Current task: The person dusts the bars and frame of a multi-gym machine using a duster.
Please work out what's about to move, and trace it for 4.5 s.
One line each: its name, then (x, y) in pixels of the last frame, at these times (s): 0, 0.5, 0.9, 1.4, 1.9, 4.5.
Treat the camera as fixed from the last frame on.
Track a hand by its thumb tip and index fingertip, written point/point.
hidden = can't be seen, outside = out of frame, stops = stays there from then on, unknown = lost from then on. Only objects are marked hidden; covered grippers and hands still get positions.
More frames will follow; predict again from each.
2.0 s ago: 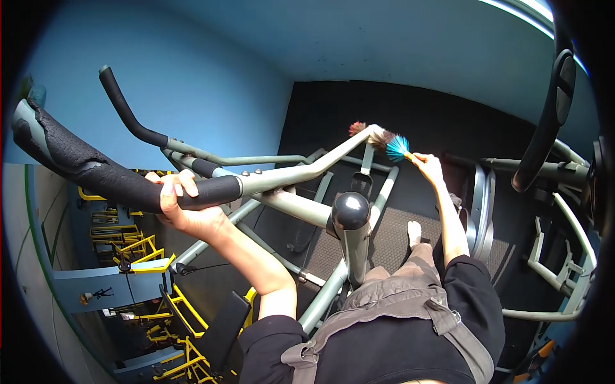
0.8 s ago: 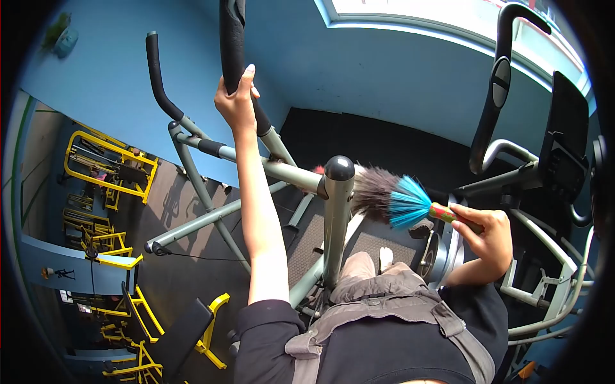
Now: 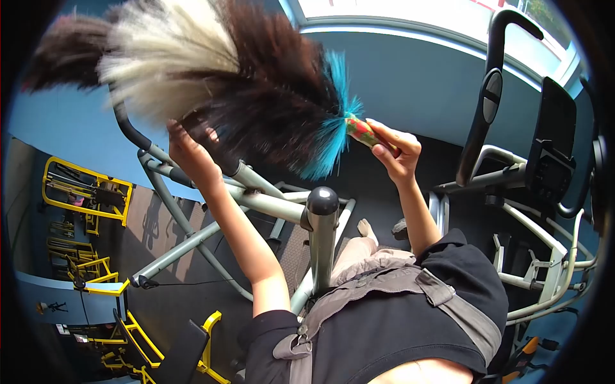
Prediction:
multicolored feather duster: (245, 91) (278, 9) (266, 3) (231, 10) (185, 84) (185, 118)
gray swing arm with torn black foam grip: (200, 132) (189, 93) (195, 100) (193, 125) (185, 152) (215, 180)
left hand: (167, 122)/(191, 116) (175, 103)/(204, 103) (180, 99)/(203, 102) (174, 110)/(201, 118) (186, 104)/(198, 113) outside
right hand: (370, 146)/(371, 121) (331, 59)/(327, 41) (298, 40)/(296, 26) (261, 31)/(253, 30) (231, 100)/(232, 111) (232, 93)/(234, 98)

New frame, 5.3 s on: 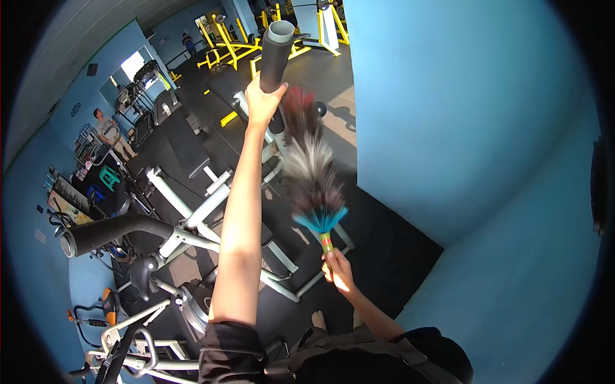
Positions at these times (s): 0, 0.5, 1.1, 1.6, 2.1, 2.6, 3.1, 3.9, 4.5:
multicolored feather duster: (314, 182) (316, 216) (320, 219) (319, 236) (320, 247) (307, 233) (305, 217) (331, 255) (282, 232)
left hand: (287, 83)/(278, 77) (285, 85)/(277, 82) (274, 79)/(269, 76) (273, 79)/(269, 75) (273, 79)/(269, 72) (272, 77)/(267, 69) (272, 78)/(268, 71) (273, 79)/(269, 70) (275, 100)/(253, 88)
right hand: (330, 252)/(324, 259) (315, 275)/(311, 283) (312, 270)/(307, 277) (307, 274)/(301, 281) (301, 273)/(296, 280) (286, 271)/(283, 275) (288, 264)/(286, 270) (317, 275)/(312, 280) (290, 278)/(289, 284)

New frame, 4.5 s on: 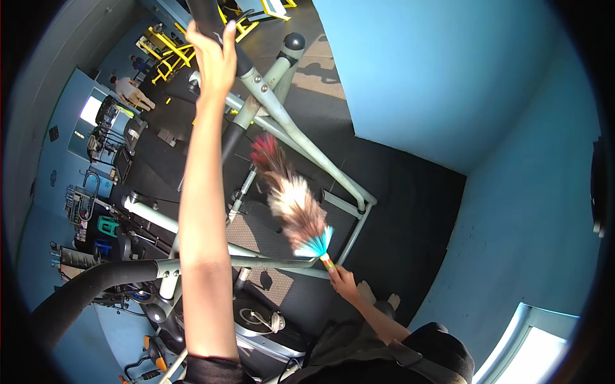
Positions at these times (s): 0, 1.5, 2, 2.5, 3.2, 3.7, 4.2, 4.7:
multicolored feather duster: (300, 213) (310, 191) (312, 193) (344, 211) (349, 214) (353, 210) (337, 151) (354, 195)
left hand: (234, 25)/(198, 23) (292, 126)/(277, 125) (289, 124)/(281, 128) (290, 126)/(280, 128) (291, 125)/(281, 128) (292, 125)/(281, 130) (289, 124)/(277, 126) (290, 126)/(271, 121)
right hand: (331, 267)/(331, 274) (330, 242)/(328, 249) (330, 242)/(328, 248) (348, 233)/(347, 243) (353, 239)/(350, 248) (358, 239)/(356, 246) (403, 175)/(410, 169) (380, 194)/(387, 192)

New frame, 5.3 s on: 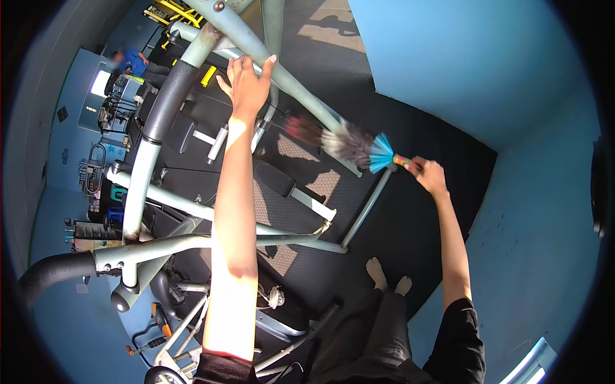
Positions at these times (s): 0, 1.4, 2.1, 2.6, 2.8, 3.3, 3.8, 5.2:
multicolored feather duster: (356, 146) (336, 96) (330, 113) (350, 157) (362, 178) (365, 199) (296, 156) hidden
left hand: (274, 60)/(251, 57) (274, 59)/(259, 61) (274, 58)/(253, 58) (275, 57)/(263, 63) (277, 56)/(264, 60) (277, 57)/(264, 61) (263, 42)/(255, 53) unknown
right hand: (408, 166)/(414, 164) (413, 156)/(418, 151) (387, 179)/(388, 183) (370, 218)/(369, 223) (357, 226)/(356, 233) (356, 237)/(351, 245) (332, 239)/(333, 247) unknown

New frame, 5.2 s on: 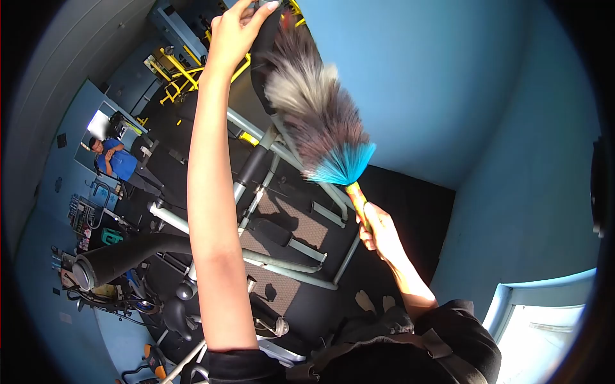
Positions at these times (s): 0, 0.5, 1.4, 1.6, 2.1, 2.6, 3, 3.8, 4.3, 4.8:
multicolored feather duster: (317, 120) (309, 116) (315, 141) (318, 135) (298, 177) (285, 197) (288, 216) (283, 228) (277, 299) (244, 289)
left hand: (271, 7)/outside (278, 3)/outside (263, 12)/(260, 0) (227, 64)/(218, 55) (236, 206)/(221, 201) (237, 205)/(222, 201) (228, 211)/(213, 218) (226, 239)/(215, 231) (179, 286)/(174, 283) (177, 288)/(173, 286)
right hand: (365, 206)/(360, 223) (350, 208)/(346, 223) (387, 172)/(397, 170) (391, 168)/(401, 170) (367, 209)/(375, 210) (352, 234)/(359, 237) (354, 251)/(361, 255) (354, 261)/(359, 265) (348, 327)/(348, 324) (308, 326)/(312, 326)

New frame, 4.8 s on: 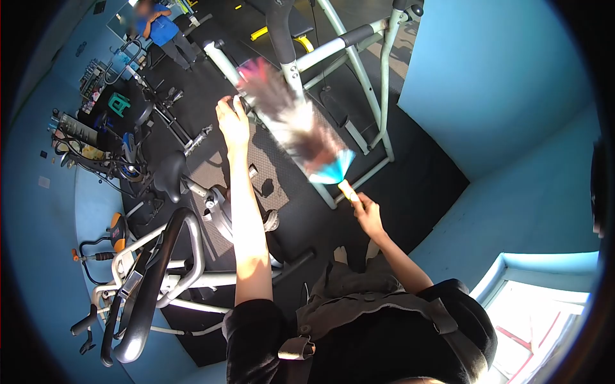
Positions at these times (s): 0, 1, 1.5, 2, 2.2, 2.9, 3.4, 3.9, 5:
multicolored feather duster: (303, 134) (387, 126) (396, 78) (378, 88) (345, 131) (216, 227) (206, 276) (219, 304) (223, 261)
gray swing arm with torn black foam grip: (278, 24) (278, 24) (276, 17) (280, 29) (277, 10) (201, 53) hidden hidden hidden
left hand: (236, 98)/(229, 98) (253, 93)/(237, 86) (295, 67)/(282, 64) (295, 66)/(279, 65) (285, 81)/(263, 78) (115, 344)/(120, 338) (117, 350)/(120, 344) (122, 350)/(115, 342) (121, 349)/(123, 340)
right hand: (353, 198)/(353, 203) (397, 200)/(393, 208) (407, 138)/(404, 149) (399, 153)/(397, 165) (389, 183)/(388, 193) (308, 228)/(313, 225) (312, 243)/(318, 244) (329, 255)/(334, 253) (327, 244)/(335, 247)

